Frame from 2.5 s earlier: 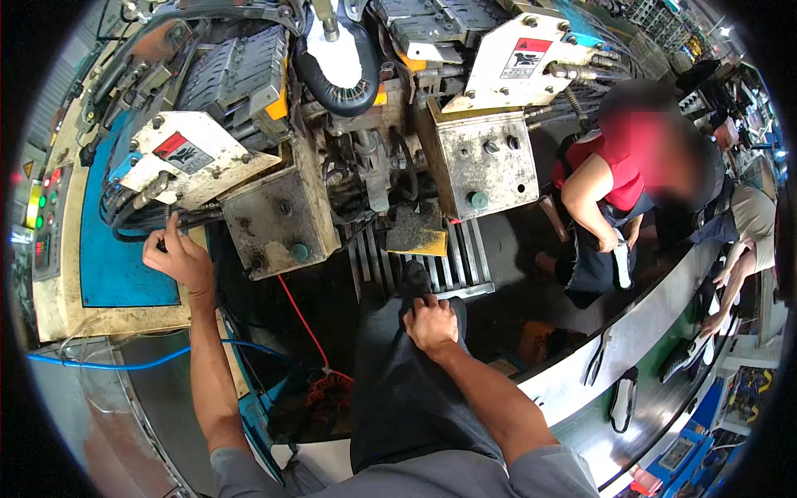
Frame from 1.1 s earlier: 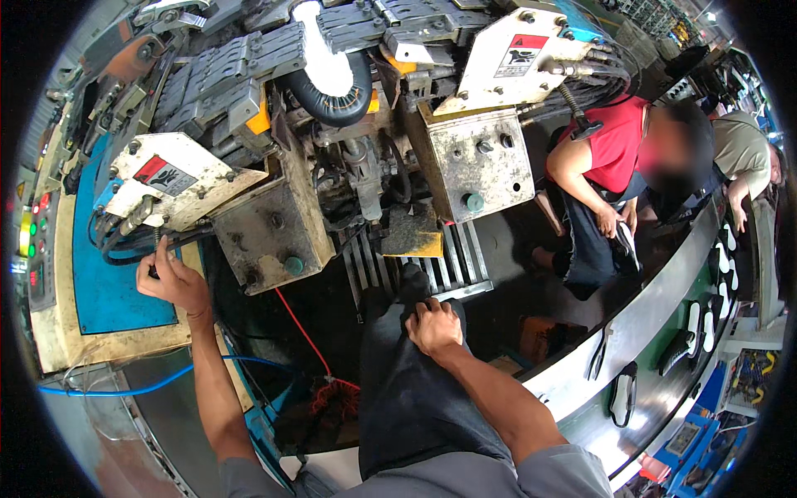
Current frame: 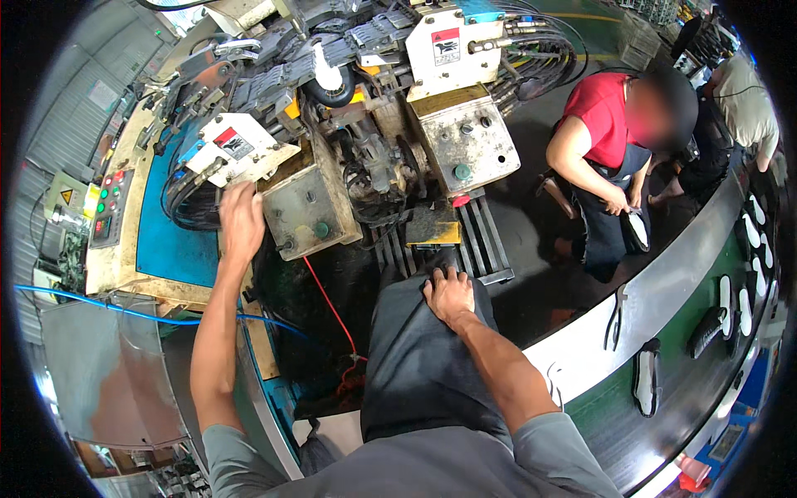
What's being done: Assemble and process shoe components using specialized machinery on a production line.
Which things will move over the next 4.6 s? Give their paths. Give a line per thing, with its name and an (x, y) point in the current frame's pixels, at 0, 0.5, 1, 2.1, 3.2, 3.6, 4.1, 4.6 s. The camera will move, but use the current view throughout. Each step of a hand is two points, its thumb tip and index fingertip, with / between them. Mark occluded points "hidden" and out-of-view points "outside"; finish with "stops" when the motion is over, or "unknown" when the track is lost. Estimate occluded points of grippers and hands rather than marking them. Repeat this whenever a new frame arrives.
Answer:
black shoe with white insole: (327, 76) (341, 113) (391, 239) hidden hidden hidden hidden hidden
left hand: (258, 196)/(254, 185) (312, 96)/(341, 104) (369, 221)/(374, 201) (233, 349)/(230, 342) (503, 355)/(507, 349) stops
right hand: (428, 285)/(438, 277) (431, 278)/(441, 273) (445, 247)/(445, 225) (574, 366)/(575, 358) (536, 469)/(534, 473) (544, 471)/(542, 475) (540, 467)/(538, 471) (537, 469)/(535, 473)

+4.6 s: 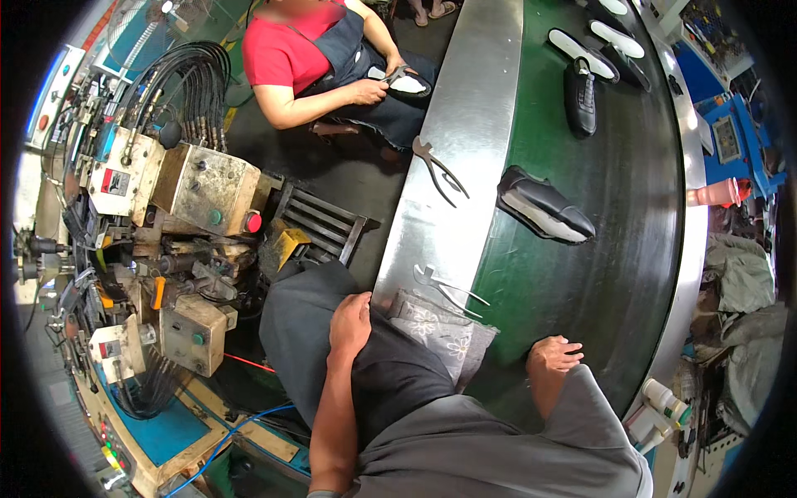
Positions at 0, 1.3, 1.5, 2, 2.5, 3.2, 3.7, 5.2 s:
black shoe with white insole: (544, 205) (544, 205) (544, 205) (544, 205) (544, 205) (534, 254) (324, 328) (289, 382)
right hand: (556, 338)/(558, 341) (554, 348)/(557, 351) (553, 350)/(556, 353) (551, 354)/(555, 357) (591, 293)/(605, 284) (533, 263)/(561, 248) (362, 340)/(382, 291) (334, 361)/(329, 322)

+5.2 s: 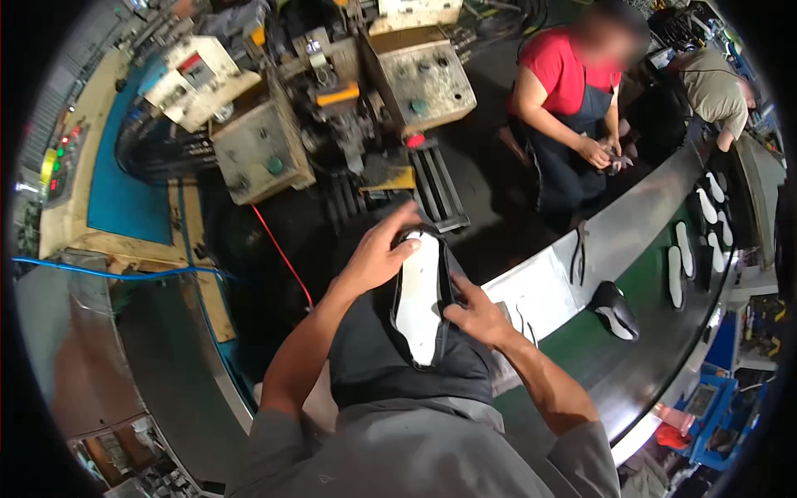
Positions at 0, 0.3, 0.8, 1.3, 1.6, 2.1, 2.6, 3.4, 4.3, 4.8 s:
black shoe with white insole: (421, 296) (414, 294) (407, 298) (376, 271) (386, 270) (420, 268) (426, 260) (413, 264) (427, 263) (408, 160)
left hand: (414, 247)/(416, 215) (417, 220)/(420, 214) (410, 235)/(414, 223) (355, 280)/(347, 214) (370, 293)/(351, 223) (425, 274)/(410, 237) (414, 283)/(422, 258) (398, 218)/(414, 201) (403, 216)/(407, 203) (360, 184)/(354, 168)
right hand: (444, 308)/(449, 272) (423, 243)/(441, 214) (422, 262)/(431, 230) (405, 327)/(426, 256) (433, 301)/(418, 243) (445, 275)/(450, 256) (430, 330)/(421, 279) (434, 332)/(414, 308) (443, 330)/(425, 302) (404, 246)/(381, 195)

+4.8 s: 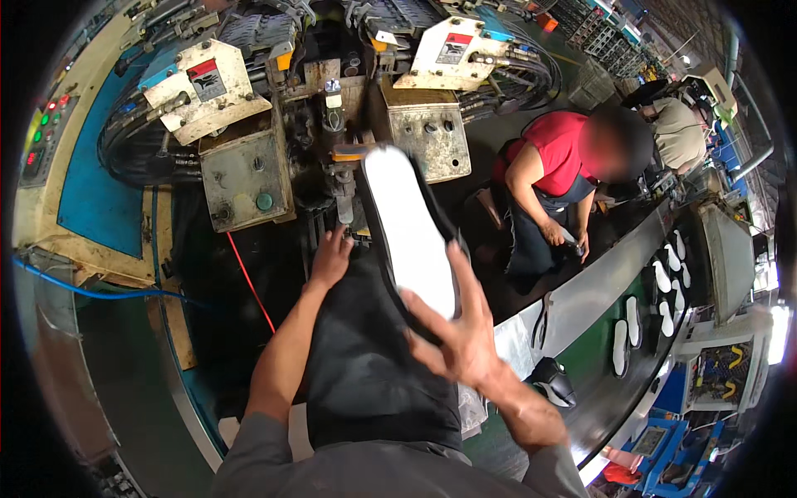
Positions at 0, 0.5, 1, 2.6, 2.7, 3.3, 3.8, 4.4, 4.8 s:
black shoe with white insole: (411, 237) (346, 91) (339, 97) (365, 192) (364, 217) (395, 357) (407, 374) (407, 362) (420, 347)
left hand: (351, 242)/(347, 224) (352, 250)/(352, 232) (348, 251)/(341, 234) (316, 232)/(293, 158) (325, 254)/(326, 195) (396, 326)/(396, 289) (403, 338)/(411, 305) (410, 336)/(405, 309) (405, 357)/(399, 332)
right hand: (414, 335)/(406, 292) (339, 156)/(333, 110) (334, 156)/(326, 111) (406, 237)/(416, 164) (421, 257)/(418, 194) (394, 393)/(422, 341) (429, 350)/(420, 306) (424, 375)/(435, 344) (414, 409)/(414, 370)

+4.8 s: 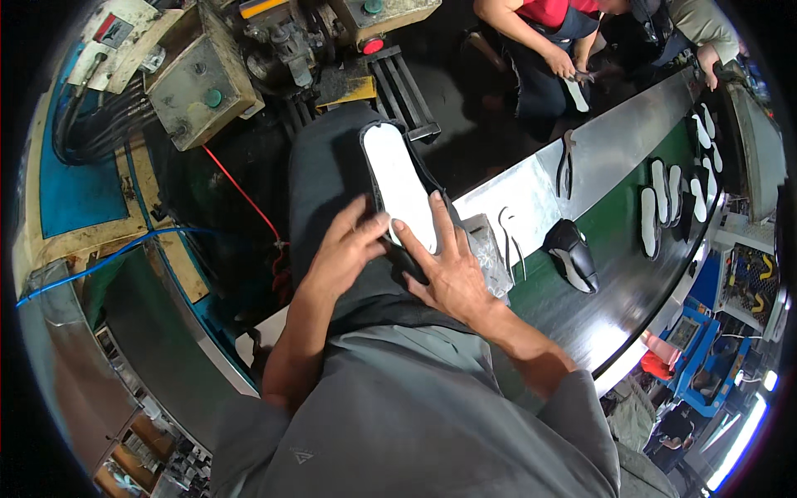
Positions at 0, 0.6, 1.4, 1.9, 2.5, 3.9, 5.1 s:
black shoe with white insole: (401, 197) (391, 210) outside outside outside outside outside
black shoe with white insole: (570, 255) (570, 255) hidden hidden hidden hidden (535, 258)
left hand: (381, 210)/(375, 185) (359, 142)/(370, 135) (323, 138)/(319, 119) (329, 117)/(318, 97) (329, 121)/(320, 103) (331, 124)/(326, 105) (311, 121)/(318, 108)
right hand: (412, 279)/(394, 226) (415, 280)/(388, 257) (342, 125)/(300, 62) (249, 20)/outside (243, 27)/outside outside (539, 292)/(571, 269)

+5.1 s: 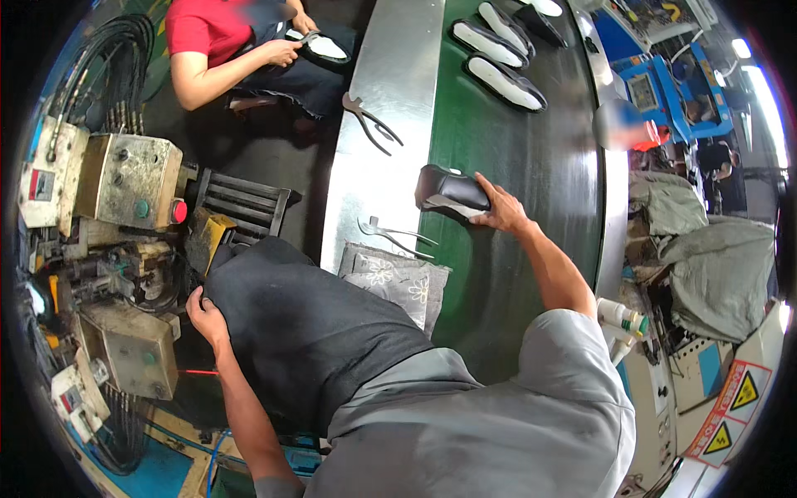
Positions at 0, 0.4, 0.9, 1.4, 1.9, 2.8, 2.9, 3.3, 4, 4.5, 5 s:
black shoe with white insole: (35, 299) (35, 299) (35, 299) (35, 299) (35, 299) (35, 299) (35, 299) (35, 299) (59, 323) (107, 438) (167, 438)
black shoe with white insole: (453, 194) (451, 187) (246, 271) (245, 352) (220, 323) (246, 295) (245, 297) (244, 291) (191, 264) (60, 302) (65, 304)
left hand: (205, 300)/(200, 287) (255, 261)/(243, 240) (215, 307)/(195, 275) (259, 386)/(205, 357) (195, 343)/(163, 307) (198, 287)/(195, 283) (198, 287)/(196, 284) (199, 283)/(198, 283) (65, 301)/(72, 286) (147, 440)/(141, 391) (200, 440)/(193, 399)
right hand: (476, 225)/(483, 177) (446, 200)/(464, 187) (298, 302)/(282, 225) (292, 328)/(239, 296) (270, 342)/(235, 275) (295, 335)/(250, 329) (294, 336)/(250, 329) (297, 333)/(248, 326) (251, 312)/(202, 291) (103, 317)/(69, 320) (105, 318)/(73, 320)

